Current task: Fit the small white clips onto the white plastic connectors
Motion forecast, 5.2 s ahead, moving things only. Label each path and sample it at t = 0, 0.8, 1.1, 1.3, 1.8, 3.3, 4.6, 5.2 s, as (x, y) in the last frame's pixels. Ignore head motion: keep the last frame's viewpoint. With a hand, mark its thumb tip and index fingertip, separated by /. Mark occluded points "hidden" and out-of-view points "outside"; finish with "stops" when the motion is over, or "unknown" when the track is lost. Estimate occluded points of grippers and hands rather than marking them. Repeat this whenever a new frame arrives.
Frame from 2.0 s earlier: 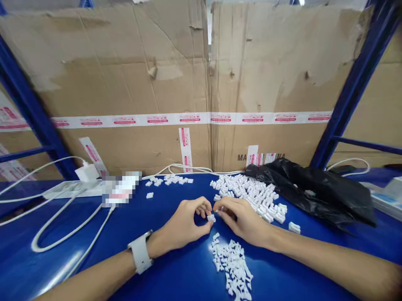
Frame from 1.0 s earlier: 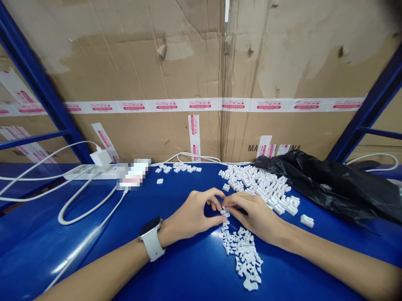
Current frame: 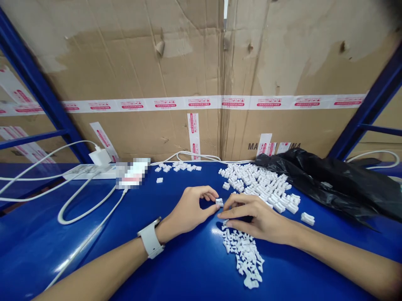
white plastic connector: (219, 202) (221, 205) (222, 205) (222, 207) stops
small white clip: hidden (227, 220) (231, 210) (228, 210) (223, 208) (223, 208) hidden hidden
left hand: (220, 206)/(220, 200) (222, 208)/(224, 205) (222, 208)/(225, 204) (224, 211)/(226, 206) (226, 215)/(227, 208) (227, 216)/(228, 210) (211, 193)/(211, 183) (198, 181)/(187, 169)
right hand: (227, 227)/(217, 223) (227, 218)/(230, 223) (230, 206)/(233, 213) (228, 211)/(231, 213) (230, 211)/(225, 214) (230, 211)/(224, 215) (228, 213)/(224, 215) (230, 247)/(224, 232)

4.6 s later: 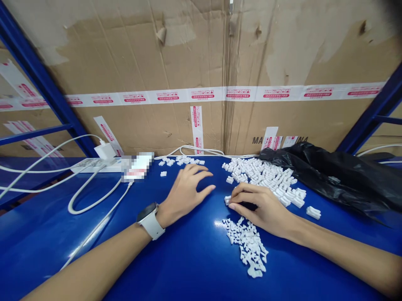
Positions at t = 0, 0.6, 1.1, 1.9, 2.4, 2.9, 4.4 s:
bunch of white plastic connectors: (182, 161) (182, 161) (182, 161) (183, 160) (186, 158) (190, 160) (209, 197)
left hand: (215, 186)/(215, 176) (202, 175)/(190, 163) (196, 171)/(184, 164) (189, 163)/(167, 156) (202, 158)/(175, 153) (197, 163)/(186, 157) (196, 184)/(207, 183)
right hand: (232, 206)/(227, 208) (234, 239)/(228, 224) (235, 225)/(232, 225) (233, 225)/(228, 223) (234, 227)/(230, 225) stops

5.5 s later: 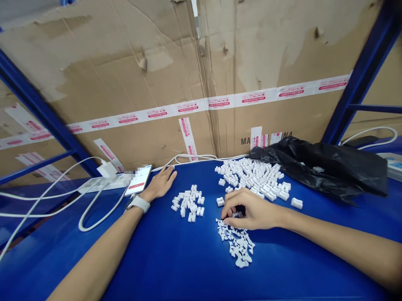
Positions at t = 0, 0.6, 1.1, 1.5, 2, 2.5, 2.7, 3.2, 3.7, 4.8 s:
white plastic connector: hidden hidden (191, 185) (211, 199) (216, 206) (208, 202) (199, 193) (205, 193) (214, 203) (219, 207)
small white clip: hidden hidden hidden (218, 199) (219, 199) (222, 202) (222, 204) (213, 206) (220, 196) (217, 204)
left hand: (176, 171)/(174, 166) (199, 192)/(202, 189) (194, 185)/(195, 182) (217, 201)/(216, 196) (218, 210)/(225, 206) (210, 204)/(216, 202) (201, 194)/(206, 192) (207, 195)/(210, 193) (216, 208)/(219, 194) (220, 210)/(223, 194)
right hand: (226, 222)/(223, 222) (225, 210)/(220, 210) (225, 202)/(219, 205) (225, 201)/(221, 203) (226, 203)/(220, 203) (225, 204)/(217, 200) (225, 205)/(216, 199) (219, 206)/(204, 196) (224, 197)/(221, 197) (222, 205)/(217, 210)

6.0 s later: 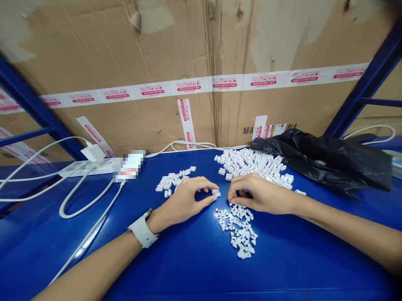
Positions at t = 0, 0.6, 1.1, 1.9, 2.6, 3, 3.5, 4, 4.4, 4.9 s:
white plastic connector: (216, 193) (217, 194) (218, 193) (217, 193) (228, 180) stops
small white clip: (231, 203) (225, 193) (223, 187) (218, 191) hidden hidden hidden hidden hidden hidden
small white clip: hidden hidden hidden hidden hidden hidden hidden (229, 212) (230, 211) (226, 195)
left hand: (216, 197)/(221, 191) (219, 197)/(224, 192) (218, 197)/(222, 190) (217, 198)/(222, 188) (195, 177)/(192, 172) (206, 189)/(210, 188) (211, 195)/(216, 195) (210, 193)/(219, 191) (211, 194)/(215, 194) (215, 197)/(217, 197)
right hand: (233, 200)/(231, 205) (227, 190)/(223, 193) (224, 189)/(221, 190) (223, 197)/(218, 199) (229, 185)/(229, 185) (232, 222)/(227, 211) (229, 215)/(225, 217) (232, 216)/(229, 215) (236, 210)/(230, 216) (229, 192)/(220, 196)

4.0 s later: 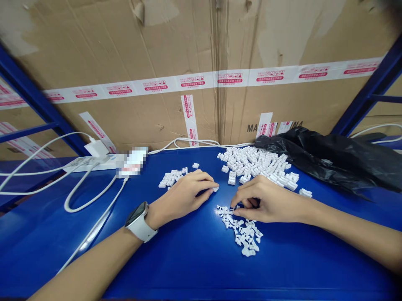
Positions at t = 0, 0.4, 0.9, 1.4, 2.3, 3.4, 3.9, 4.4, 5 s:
white plastic connector: (215, 189) (215, 189) (218, 190) (219, 191) (223, 194) (223, 193) (223, 193) (224, 195) (221, 192)
small white clip: (232, 210) (234, 208) (230, 192) (230, 184) (225, 191) (222, 189) (222, 190) hidden hidden
left hand: (213, 190)/(222, 188) (215, 191)/(219, 192) (219, 194)/(220, 195) (219, 196)/(222, 197) (222, 196)/(226, 188) (224, 197)/(226, 185) (223, 197)/(227, 187) (223, 197)/(226, 188) (220, 194)/(224, 191)
right hand: (236, 214)/(233, 213) (240, 207)/(234, 213) (233, 190)/(224, 194) (230, 186)/(223, 185) (229, 193)/(227, 195) (227, 189)/(218, 193) (229, 191)/(223, 197) (230, 193)/(223, 199) (236, 219)/(229, 210)

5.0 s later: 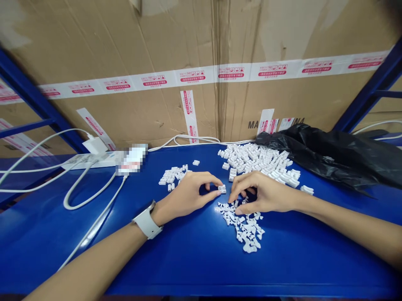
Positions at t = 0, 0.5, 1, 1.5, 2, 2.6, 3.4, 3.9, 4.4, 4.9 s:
small white clip: (233, 207) (229, 190) (227, 186) (224, 189) (223, 187) stops
right hand: (237, 216)/(230, 207) (231, 193)/(226, 192) (231, 191)/(225, 187) (229, 192)/(222, 194) (228, 191)/(220, 188) (227, 190)/(220, 193) (228, 191)/(224, 195) (228, 193)/(222, 196) (228, 194)/(224, 199) (228, 193)/(221, 193)

